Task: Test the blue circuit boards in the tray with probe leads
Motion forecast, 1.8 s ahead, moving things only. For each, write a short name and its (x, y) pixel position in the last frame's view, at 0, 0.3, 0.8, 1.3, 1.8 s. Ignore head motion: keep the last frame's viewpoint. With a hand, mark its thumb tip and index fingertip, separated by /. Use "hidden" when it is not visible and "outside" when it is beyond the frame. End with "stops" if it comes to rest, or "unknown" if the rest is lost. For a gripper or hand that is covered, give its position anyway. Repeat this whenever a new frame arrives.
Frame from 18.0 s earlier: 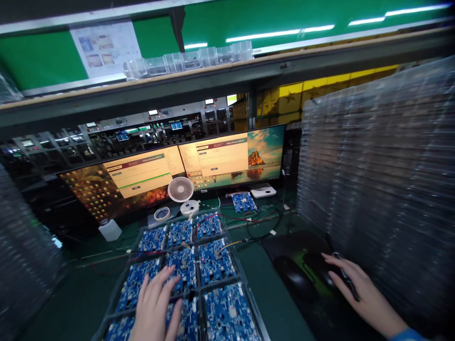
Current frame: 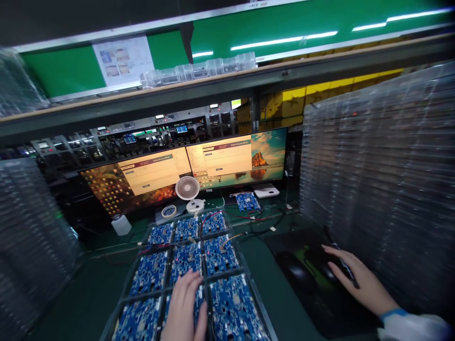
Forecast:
left hand: (199, 290)/(202, 271) (204, 253)/(208, 247) (222, 251)/(224, 250) stops

